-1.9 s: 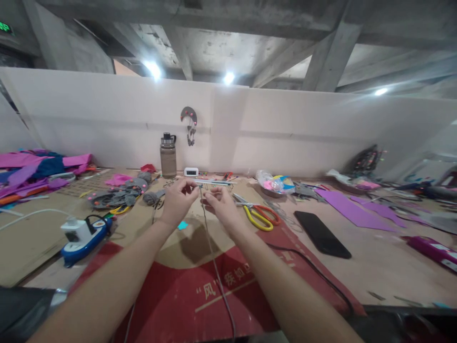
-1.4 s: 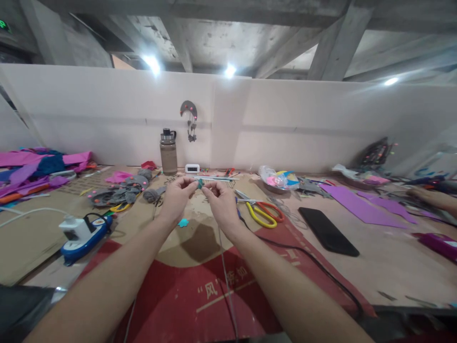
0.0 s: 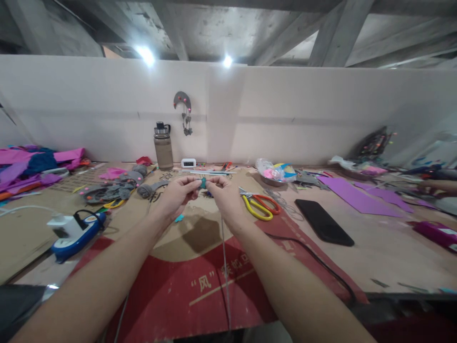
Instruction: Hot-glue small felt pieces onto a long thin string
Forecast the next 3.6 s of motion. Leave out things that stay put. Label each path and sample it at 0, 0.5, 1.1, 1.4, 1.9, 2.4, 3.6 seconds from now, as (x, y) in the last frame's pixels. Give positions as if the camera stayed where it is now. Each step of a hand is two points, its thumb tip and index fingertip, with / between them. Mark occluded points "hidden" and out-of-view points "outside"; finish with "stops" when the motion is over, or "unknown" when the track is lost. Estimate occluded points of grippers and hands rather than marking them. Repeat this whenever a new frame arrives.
long thin grey string: (225, 259) (225, 260) (224, 260) (224, 260) (225, 261) (224, 261) (222, 243)
left hand: (202, 183)/(202, 183) (202, 186)/(198, 188) (192, 188)/(196, 186) (201, 188)/(201, 187) (195, 184)/(199, 186) (198, 181)/(199, 186) (191, 180)/(191, 181)
right hand: (207, 182)/(207, 184) (206, 188)/(205, 188) (204, 190)/(205, 190) (207, 188)/(207, 190) (208, 188)/(212, 191) (209, 188)/(216, 189) (211, 186)/(218, 188)

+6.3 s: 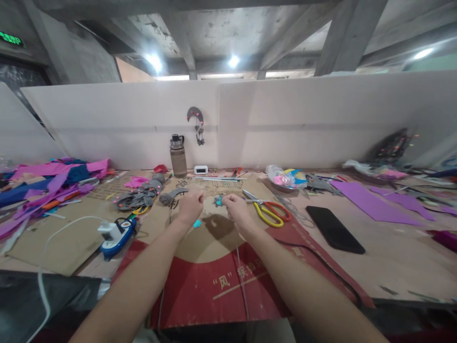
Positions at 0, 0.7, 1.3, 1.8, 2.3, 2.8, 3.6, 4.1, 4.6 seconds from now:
left hand: (199, 199)/(201, 203) (206, 204)/(201, 180) (208, 204)/(208, 184) (207, 205)/(210, 186) (213, 201)/(210, 182) (190, 179)/(201, 180) (213, 195)/(216, 195) (220, 200)/(218, 200) (217, 197)/(215, 199)

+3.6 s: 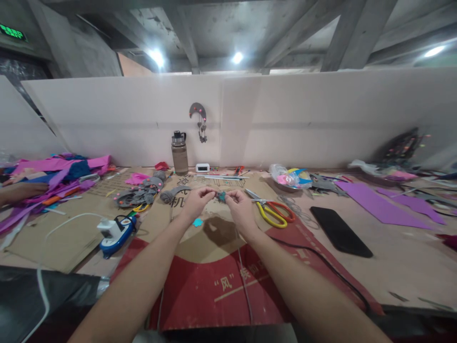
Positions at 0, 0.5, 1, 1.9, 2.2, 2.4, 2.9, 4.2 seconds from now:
teal felt star: (221, 196) (220, 196) (218, 197) (219, 198) (219, 198) (219, 197) (217, 204) (207, 187)
long thin grey string: (241, 262) (240, 262) (240, 261) (244, 262) (244, 261) (243, 261) (245, 263) (224, 264)
blue hot glue gun: hidden hidden (245, 201) hidden hidden hidden hidden (234, 201)
left hand: (215, 193)/(218, 193) (222, 199)/(221, 199) (219, 196)/(217, 197) (217, 193)/(218, 198) (219, 194)/(218, 198) (218, 193)/(217, 197) (217, 199)/(215, 204) (208, 189)/(203, 188)
right hand: (225, 195)/(226, 197) (222, 198)/(224, 200) (220, 198)/(218, 196) (223, 196)/(223, 199) (223, 197)/(222, 196) (224, 195)/(223, 196) (221, 201)/(218, 204) (238, 200)/(244, 203)

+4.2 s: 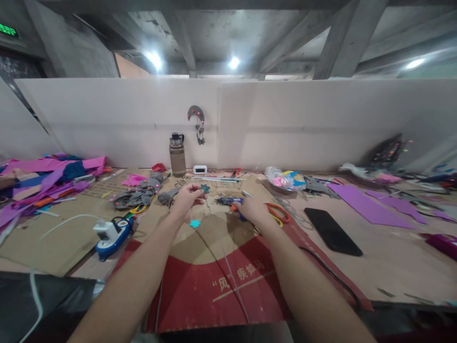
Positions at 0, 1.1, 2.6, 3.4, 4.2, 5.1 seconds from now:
teal felt star: (205, 189) (195, 183) stops
long thin grey string: (221, 265) (219, 252) stops
blue hot glue gun: (231, 203) (223, 186) stops
left hand: (207, 190)/(201, 189) (195, 183)/(190, 186) stops
right hand: (236, 202)/(241, 204) (222, 197)/(221, 192) stops

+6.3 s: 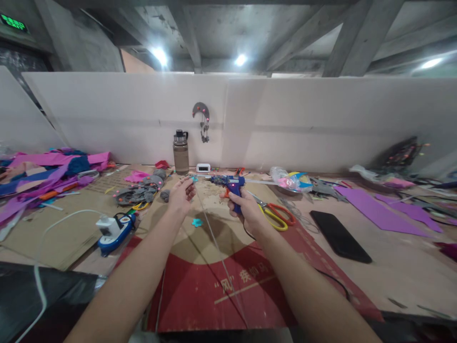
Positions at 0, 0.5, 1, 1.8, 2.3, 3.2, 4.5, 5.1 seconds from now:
teal felt star: (194, 178) (196, 179) (197, 180) (216, 187) (222, 191) (222, 192) (221, 208) (221, 198)
long thin grey string: (221, 255) (223, 256) (222, 256) (237, 258) (241, 260) (246, 259) (250, 267) (248, 263)
blue hot glue gun: (233, 185) (228, 189) (231, 192) (231, 197) stops
left hand: (193, 180)/(189, 178) (195, 181)/(190, 181) (196, 182)/(192, 180) (216, 191)/(210, 189) (225, 196)/(218, 195) (222, 195)/(218, 193) (221, 206)/(219, 203) (220, 198)/(220, 194)
right hand: (229, 194)/(230, 191) (229, 194)/(228, 194) (230, 196)/(230, 197) (218, 198)/(221, 197) (226, 193)/(225, 194) (230, 192)/(227, 196) (222, 204)/(221, 207) (226, 198)/(225, 201)

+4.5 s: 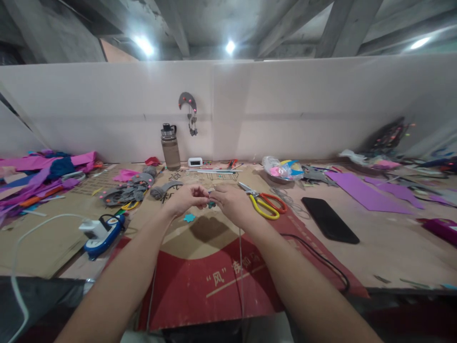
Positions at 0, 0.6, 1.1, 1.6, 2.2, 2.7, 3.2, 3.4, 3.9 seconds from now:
teal felt star: (211, 203) (210, 192) (209, 189) (210, 189) (215, 192) (213, 190) (201, 182) (206, 185) (213, 189)
left hand: (210, 200)/(209, 198) (209, 192)/(209, 189) (210, 190)/(203, 189) (213, 192)/(210, 192) (217, 197)/(209, 196) (218, 194)/(214, 193) (207, 186)/(202, 185) (212, 189)/(208, 188) (220, 192)/(216, 192)
right hand: (211, 199)/(211, 201) (215, 192)/(214, 195) (217, 188)/(217, 195) (216, 186)/(219, 201) (219, 184)/(223, 202) (224, 182)/(222, 199) unknown

